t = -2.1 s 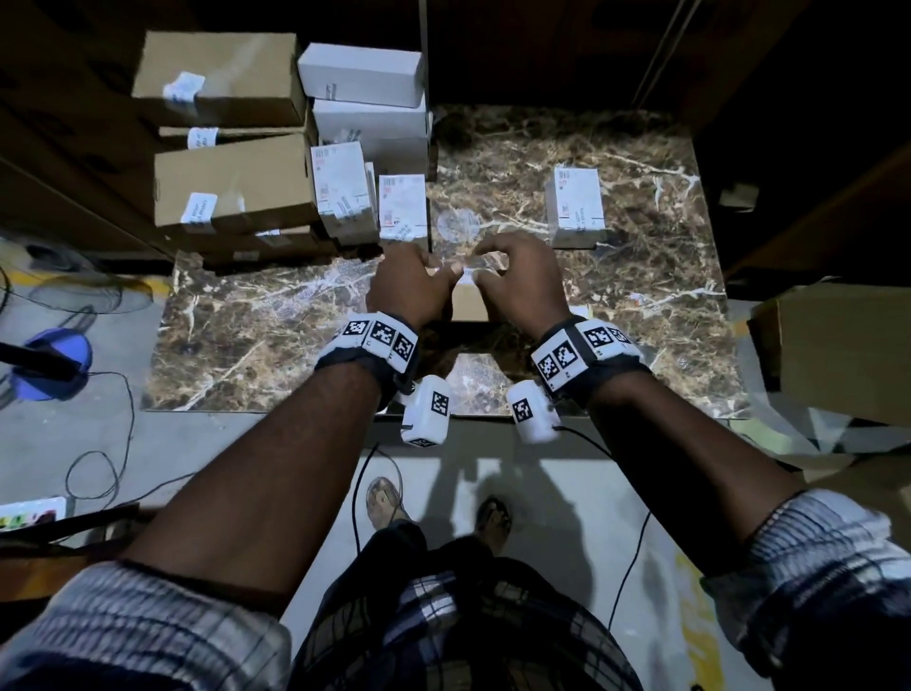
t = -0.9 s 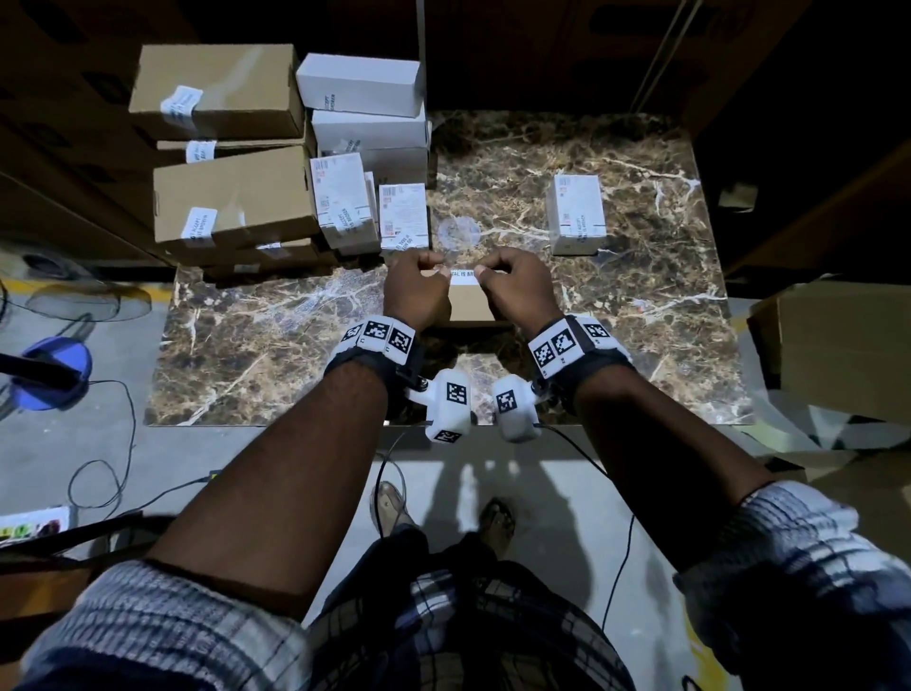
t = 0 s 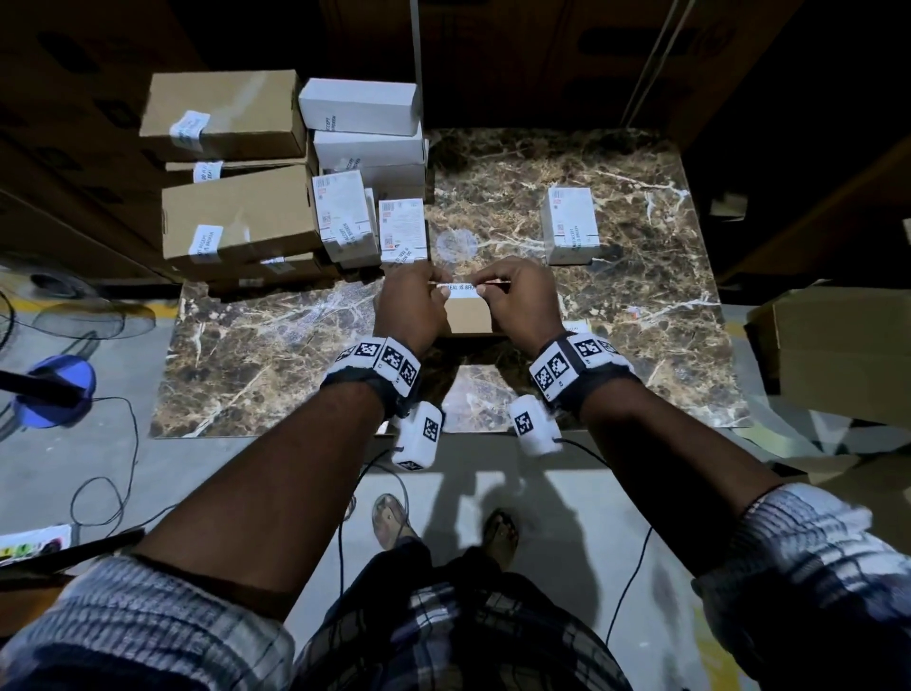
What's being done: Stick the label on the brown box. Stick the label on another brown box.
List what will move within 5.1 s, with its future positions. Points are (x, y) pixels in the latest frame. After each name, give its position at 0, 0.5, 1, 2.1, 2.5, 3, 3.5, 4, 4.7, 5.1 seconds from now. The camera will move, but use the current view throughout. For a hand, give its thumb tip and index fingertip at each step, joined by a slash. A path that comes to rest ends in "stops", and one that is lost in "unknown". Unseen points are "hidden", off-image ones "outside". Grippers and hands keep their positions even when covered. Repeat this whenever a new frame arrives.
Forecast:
brown cardboard box: (467, 309) (470, 311) (470, 310) (553, 145) (602, 138) (606, 148) stops
flat brown cardboard box: (239, 215) (239, 215) (239, 215) (239, 215) (239, 215) (239, 215) (239, 215) (239, 215) (254, 216) (224, 227)
white seal label: (461, 291) (465, 291) (467, 287) (561, 150) (613, 141) (616, 164) stops
white seal label: (206, 239) (206, 239) (206, 239) (206, 239) (206, 239) (206, 239) (206, 239) (206, 239) (202, 239) (167, 242)
left hand: (443, 289)/(447, 282) (435, 293)/(450, 288) (437, 289)/(444, 283) (517, 154)/(523, 125) (574, 154)/(577, 126) (582, 181)/(582, 165) (574, 173)/(577, 145) (442, 171)/(442, 152) (189, 258)/(169, 229) (180, 273)/(162, 236)
right hand: (481, 287)/(474, 282) (512, 301)/(485, 299) (514, 304)/(495, 296) (595, 163)/(616, 136) (648, 148)/(658, 126) (641, 173)/(647, 159) (641, 171)/(649, 153) (470, 202)/(467, 174) (286, 250)/(280, 205) (278, 256)/(271, 215)

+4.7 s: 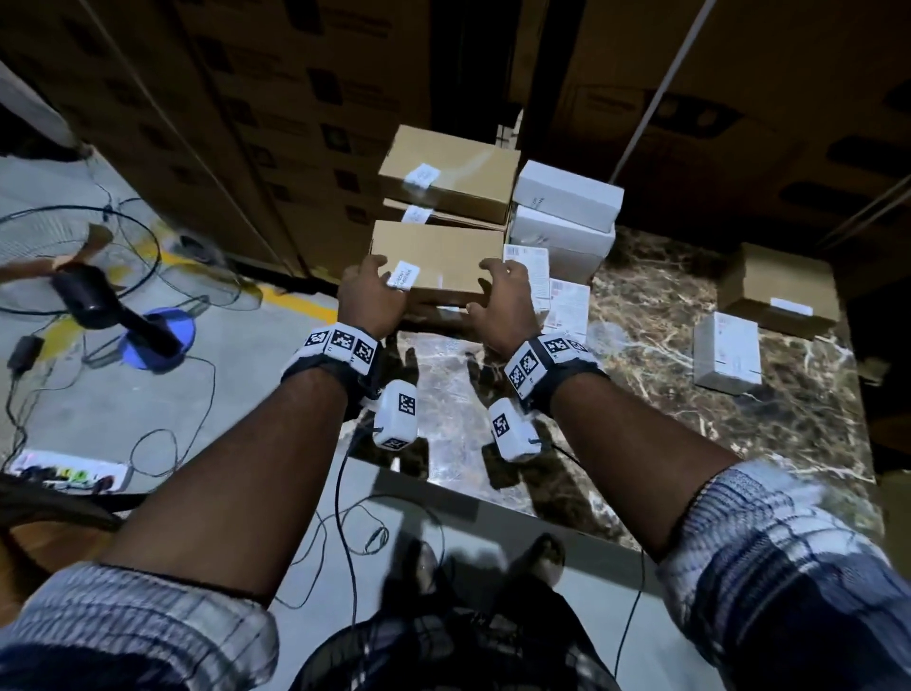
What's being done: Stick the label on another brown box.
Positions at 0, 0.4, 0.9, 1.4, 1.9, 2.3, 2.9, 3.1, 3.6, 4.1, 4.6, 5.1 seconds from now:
flat brown cardboard box: (437, 261) (408, 263) (417, 268) (471, 243) (622, 366) (607, 413) (608, 404) stops
white seal label: (404, 275) (374, 269) (371, 270) (430, 251) (595, 378) (586, 427) (582, 421) stops
left hand: (394, 291)/(382, 260) (379, 301)/(372, 264) (367, 287)/(354, 260) (411, 273)/(413, 241) (573, 398)/(586, 363) (559, 457)/(569, 420) (553, 443)/(554, 433) (551, 442)/(560, 424) (550, 436)/(560, 411) (550, 435)/(561, 410) (550, 434)/(556, 422) (572, 442)/(572, 457)
right hand: (475, 307)/(483, 266) (466, 310)/(473, 272) (432, 326)/(452, 286) (502, 298)/(529, 259) (651, 420)/(688, 401) (652, 471)/(666, 454) (609, 460)/(600, 431) (610, 450)/(598, 426) (602, 449)/(599, 424) (594, 444)/(603, 427) (590, 450)/(594, 442) (586, 441)/(591, 433)

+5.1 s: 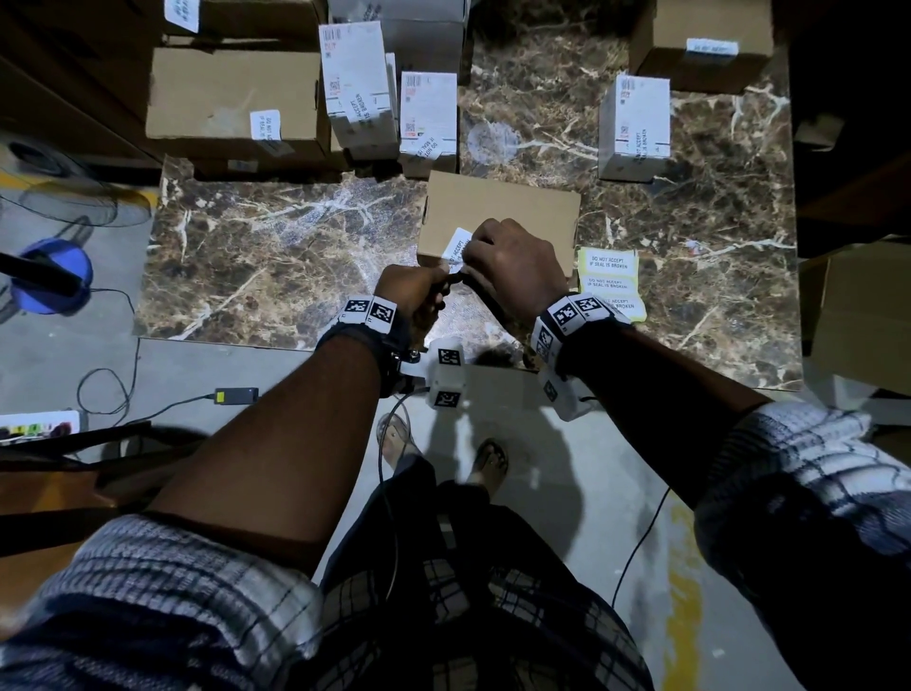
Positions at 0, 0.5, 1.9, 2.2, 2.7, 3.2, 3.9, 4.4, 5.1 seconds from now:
white seal label: (457, 249) (459, 249) (491, 280) (492, 279) (491, 265) stops
left hand: (451, 272)/(453, 289) (452, 266)/(453, 290) (457, 267)/(466, 271) (456, 264)/(465, 271) (457, 246)/(465, 255) (459, 242)/(462, 251) (461, 248)/(463, 248) (465, 246)/(466, 249) (465, 254)/(466, 259)
right hand: (465, 267)/(472, 258) (474, 269)/(476, 252) (505, 274)/(513, 260) (517, 268)/(519, 261) (512, 260)/(517, 251) (505, 262)/(516, 248) (506, 267)/(515, 263) (494, 263)/(514, 254) (504, 259)/(510, 260)

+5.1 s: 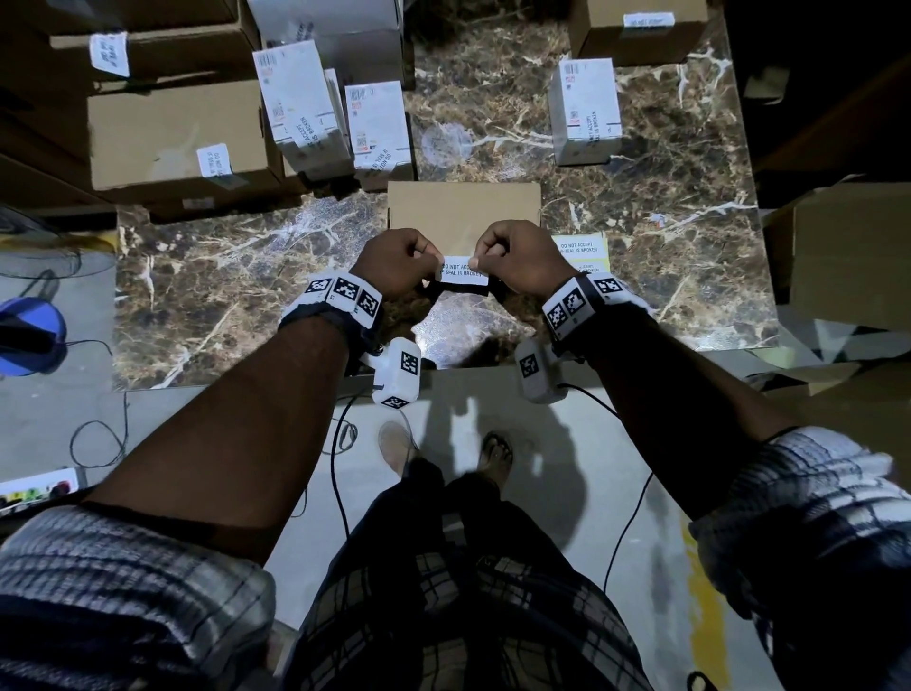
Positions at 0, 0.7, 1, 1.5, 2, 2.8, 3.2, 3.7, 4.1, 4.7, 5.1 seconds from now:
left hand: (435, 262)/(436, 266) (433, 254)/(434, 262) (437, 255)/(426, 254) (433, 250)/(421, 246) (428, 252)/(420, 247) (440, 252)/(420, 245) (448, 253)/(423, 250) (443, 254)/(423, 250) (445, 260)/(449, 262) (436, 263)/(440, 261) (410, 282)/(431, 251)
right hand: (474, 260)/(481, 262) (475, 261)/(480, 264) (473, 263)/(484, 259) (439, 253)/(493, 242) (471, 255)/(504, 245) (478, 257)/(508, 248) (468, 256)/(503, 248) (475, 258)/(504, 250) (495, 270)/(474, 276) (484, 264)/(482, 262) (507, 292)/(483, 255)

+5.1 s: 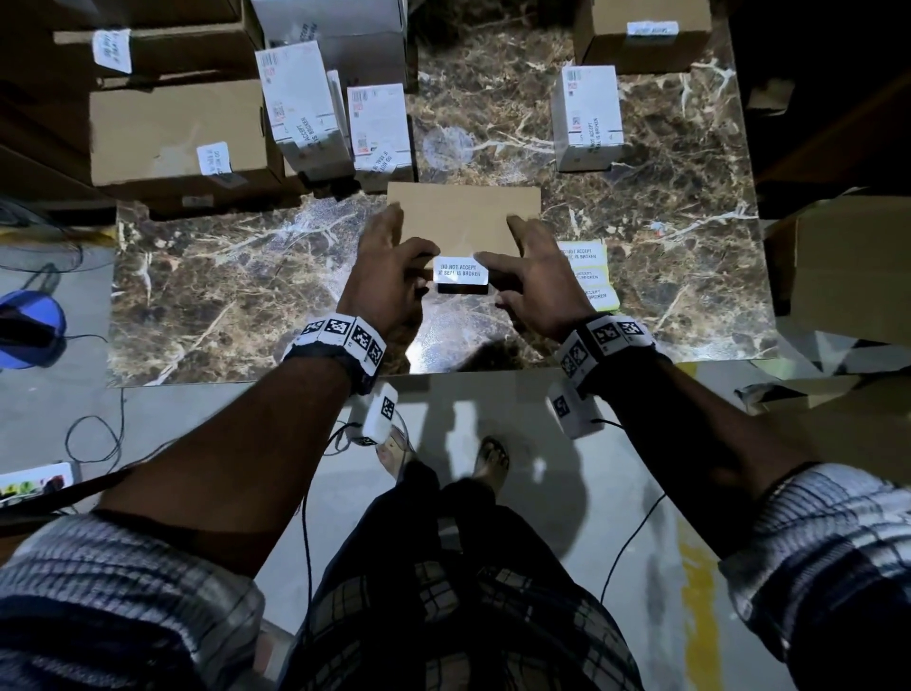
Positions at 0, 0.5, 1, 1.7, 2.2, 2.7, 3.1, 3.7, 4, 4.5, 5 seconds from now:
white seal label: (460, 271) (463, 244) (461, 214) (454, 212) (462, 215) (465, 217) (452, 212) stops
left hand: (407, 284)/(429, 254) (412, 248)/(422, 229) (410, 210)/(411, 211) (407, 204)/(410, 204) (448, 191)/(444, 198) (449, 225)/(432, 159) (426, 210)/(429, 159) (425, 204)/(438, 186) (437, 199)/(432, 167) (433, 194)/(433, 157) (433, 210)/(428, 148)
right hand: (505, 296)/(481, 259) (520, 253)/(489, 234) (516, 228)/(484, 212) (470, 195)/(476, 206) (472, 204)/(477, 205) (480, 224)/(481, 202) (468, 213)/(461, 206) (504, 224)/(480, 218) (463, 208)/(465, 197) (470, 200)/(468, 197) (465, 211)/(455, 191)

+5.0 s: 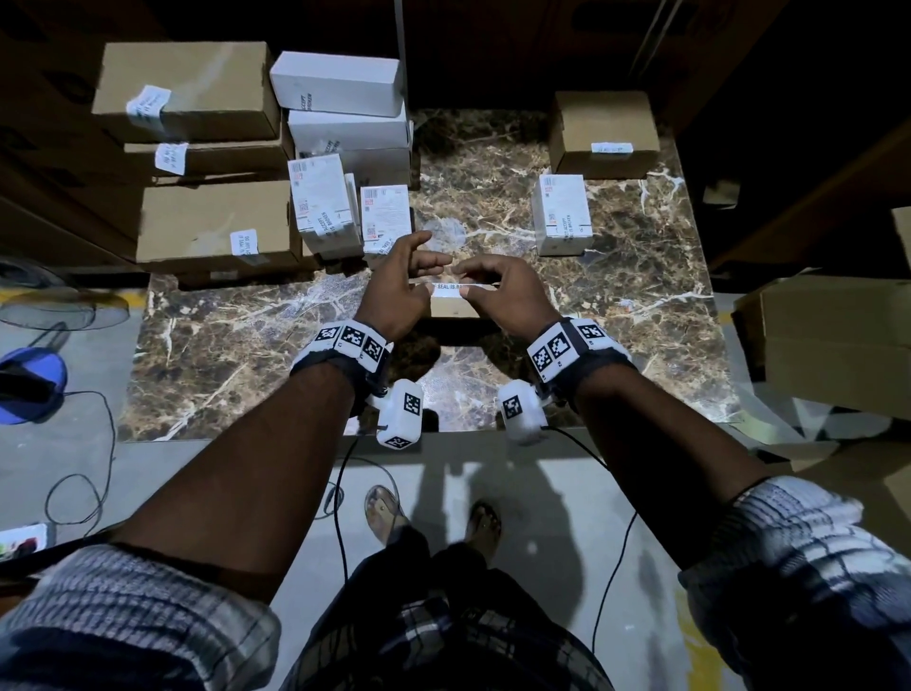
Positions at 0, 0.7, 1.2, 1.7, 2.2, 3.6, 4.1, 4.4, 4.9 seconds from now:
flat brown cardboard box: (453, 302) (455, 305) (454, 304) (454, 303) (496, 232) (620, 104) stops
white seal label: (448, 289) (451, 293) (449, 290) (453, 291) (494, 236) (629, 122) stops
left hand: (430, 288)/(428, 239) (444, 285)/(431, 246) (436, 287)/(434, 254) (416, 288)/(408, 279) (449, 239)/(454, 215) (581, 135)/(597, 114) (573, 141)/(590, 121) (577, 147)/(589, 120) (448, 139)/(450, 101)
right hand: (457, 291)/(450, 275) (455, 290)/(450, 292) (475, 291)/(459, 293) (480, 288)/(490, 288) (524, 251)/(532, 227) (655, 139)/(653, 120) (648, 145)/(652, 125) (657, 145)/(663, 118) (502, 160)/(494, 116)

